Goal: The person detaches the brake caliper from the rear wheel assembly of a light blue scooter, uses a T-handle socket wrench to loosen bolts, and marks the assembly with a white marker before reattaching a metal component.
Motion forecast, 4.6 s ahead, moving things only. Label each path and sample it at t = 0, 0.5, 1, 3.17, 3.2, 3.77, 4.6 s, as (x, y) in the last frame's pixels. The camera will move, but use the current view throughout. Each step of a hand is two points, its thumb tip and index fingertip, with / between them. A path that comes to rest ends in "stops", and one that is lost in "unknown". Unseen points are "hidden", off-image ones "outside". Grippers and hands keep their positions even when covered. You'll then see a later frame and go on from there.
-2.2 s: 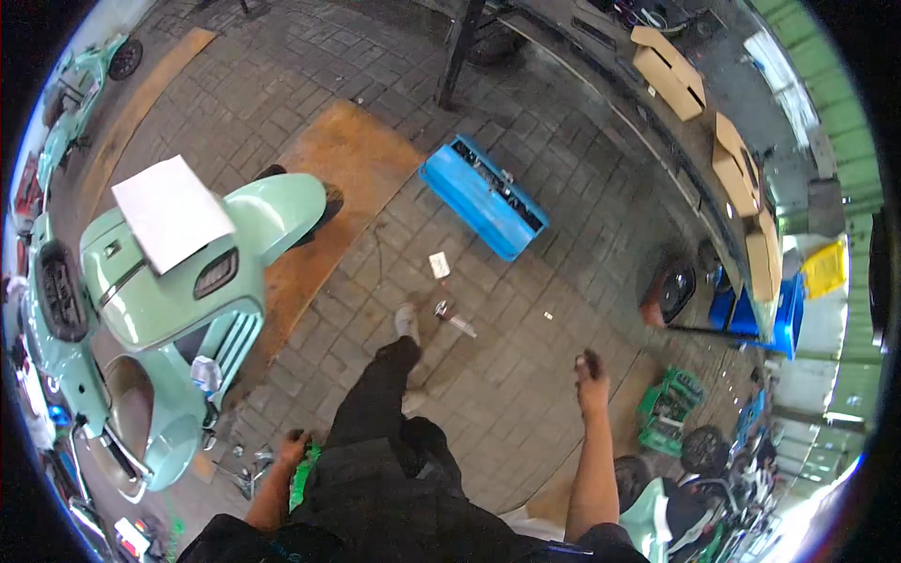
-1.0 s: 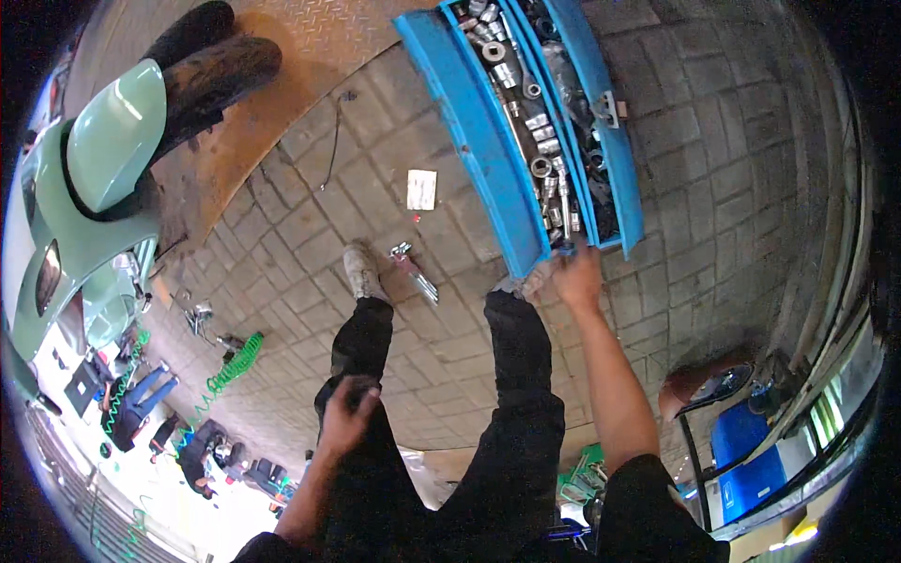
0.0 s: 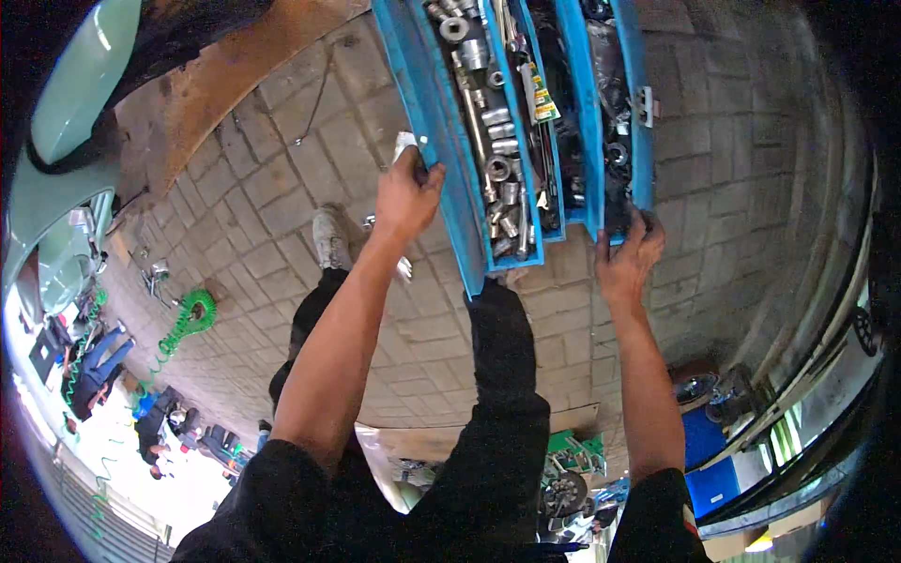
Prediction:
blue metal toolbox: (528, 127) (509, 119) (567, 118) (548, 87) stops
white paint marker with teal tip: hidden hidden hidden (127, 517) (121, 511) (52, 394) hidden
left hand: (439, 168)/(422, 159) (416, 170)/(399, 163) (442, 168)/(428, 161) (115, 510)/(108, 497) (110, 504)/(104, 494) (137, 445)/(146, 455) (109, 413)/(113, 406)
right hand: (604, 233)/(632, 201) (525, 219)/(539, 195) (560, 192)/(574, 184) (115, 513)/(127, 494) (112, 511)/(125, 495) (51, 402)/(51, 389) unknown

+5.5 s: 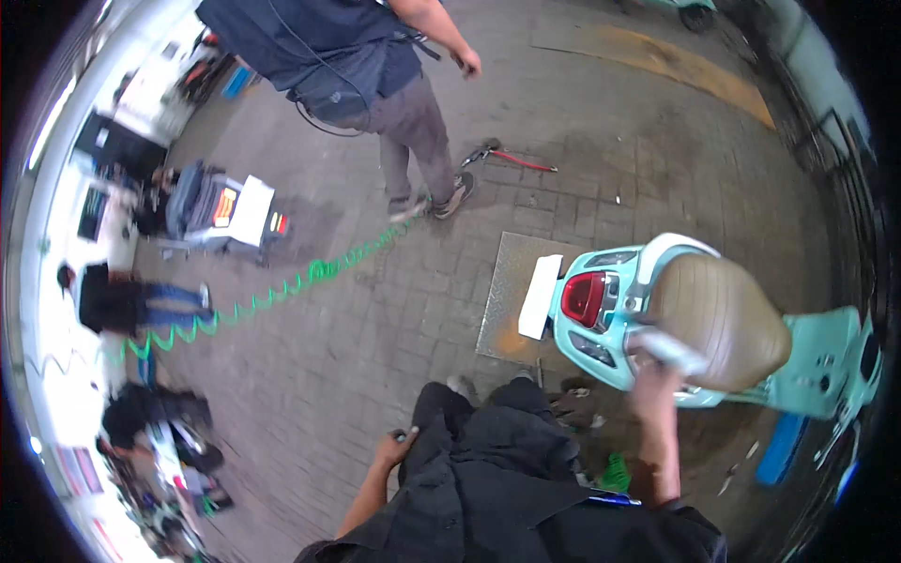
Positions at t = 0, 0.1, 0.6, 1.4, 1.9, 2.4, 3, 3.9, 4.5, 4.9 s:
white paint marker with teal tip: (667, 349) (725, 355) (631, 406) (548, 436) (577, 383) (607, 370) (601, 367) (592, 363) stops
small marker cap: (400, 436) (395, 415) (407, 409) (426, 398) (513, 383) (520, 368) (516, 373) stops
left hand: (417, 430)/(401, 434) (411, 410)/(399, 418) (407, 377)/(394, 374) (432, 411)/(419, 400) (509, 392)/(513, 381) (518, 380)/(524, 370) (514, 380)/(521, 373) stops
right hand: (640, 345)/(640, 341) (686, 351)/(683, 346) (587, 496)/(586, 496) (551, 433)/(554, 430) (577, 379)/(579, 377) (602, 366)/(606, 362) (598, 362)/(603, 358) (586, 357)/(589, 357) stops

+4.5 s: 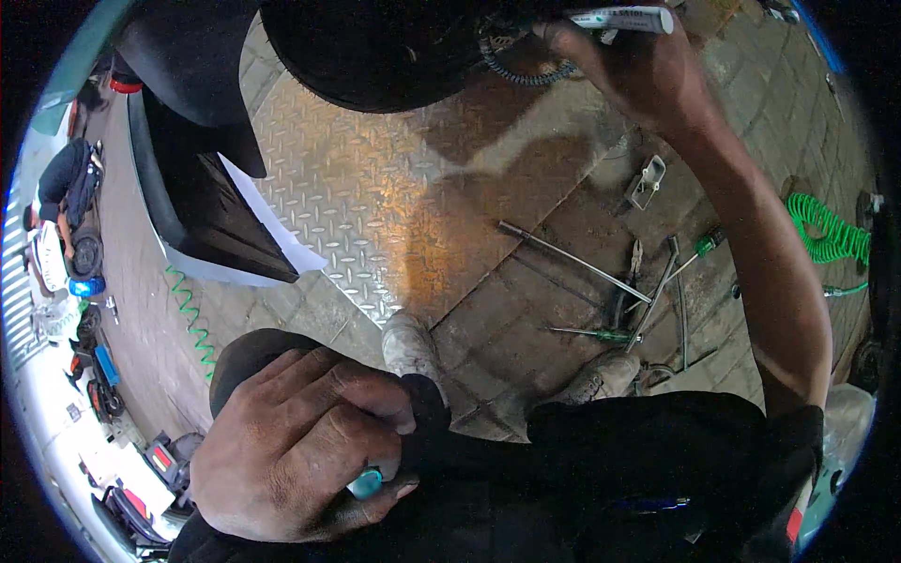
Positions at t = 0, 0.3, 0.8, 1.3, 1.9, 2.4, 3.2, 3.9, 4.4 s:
white paint marker with teal tip: (605, 20) (593, 17) outside hidden hidden hidden hidden (657, 17) (657, 25)
small marker cap: (366, 483) (368, 485) (358, 462) (374, 414) (381, 387) (375, 396) (374, 398) (368, 400) hidden
left hand: (409, 480)/(385, 458) (402, 476)/(382, 458) (402, 474)/(375, 457) (411, 436)/(389, 410) (425, 422)/(405, 389) (415, 424)/(398, 398) (414, 425)/(395, 385) (406, 428)/(388, 398) unknown
right hand: (561, 34)/(577, 24) (547, 40)/(575, 35) outside outside outside outside outside (625, 26)/(618, 3) (614, 29)/(617, 4)

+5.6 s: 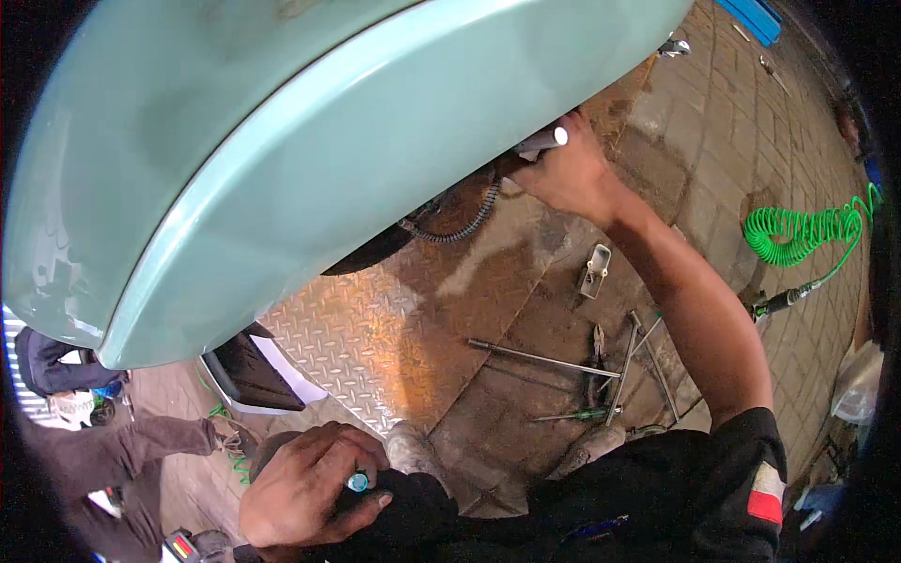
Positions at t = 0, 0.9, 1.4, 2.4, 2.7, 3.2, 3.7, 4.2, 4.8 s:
white paint marker with teal tip: (539, 142) (545, 137) (541, 139) (557, 129) (551, 257) (496, 478) outside (442, 555) (451, 554)
small marker cap: (358, 481) (364, 488) (363, 488) (360, 475) (353, 478) (355, 459) (416, 419) (374, 435) (354, 449)
left hand: (386, 500)/(365, 479) (387, 504)/(366, 484) (386, 505)/(365, 485) (380, 528)/(354, 491) (332, 537)/(341, 480) (299, 519)/(308, 484) (316, 485)/(348, 472) (324, 470)/(323, 444) (334, 474)/(330, 455)
right hand: (510, 162)/(515, 113) (510, 162)/(525, 113) (511, 156)/(521, 113) (520, 152)/(534, 117) (527, 289)/(530, 255) (538, 485)/(494, 419) outside/(488, 561) (520, 540)/(446, 532) (461, 557)/(423, 523)

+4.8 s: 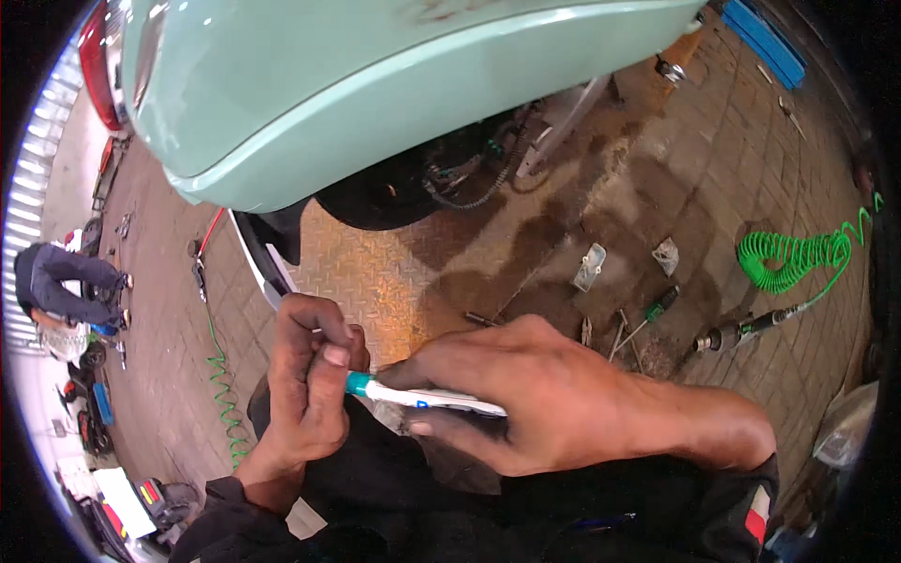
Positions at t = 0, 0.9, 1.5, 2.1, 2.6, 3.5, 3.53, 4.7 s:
white paint marker with teal tip: (427, 398) (531, 375) stops
small marker cap: (348, 380) (502, 368) stops
silver metal swingarm: (563, 122) (548, 105) (551, 104) (560, 104) (548, 119) (541, 114) (537, 117) (530, 115)
left hand: (338, 345)/(338, 331) (528, 198)/(491, 156) (530, 200)/(493, 176) (485, 168)/(469, 146) (493, 184)/(481, 151) (492, 164)/(491, 115) (490, 165)/(484, 115) (485, 161)/(478, 122)
right hand: (433, 429)/(406, 384) (576, 316)/(573, 300) (581, 279)/(579, 264) (580, 277)/(574, 265) (569, 283)/(560, 269) (569, 276)/(567, 268) (568, 276)/(566, 268) (533, 162)/(536, 153)

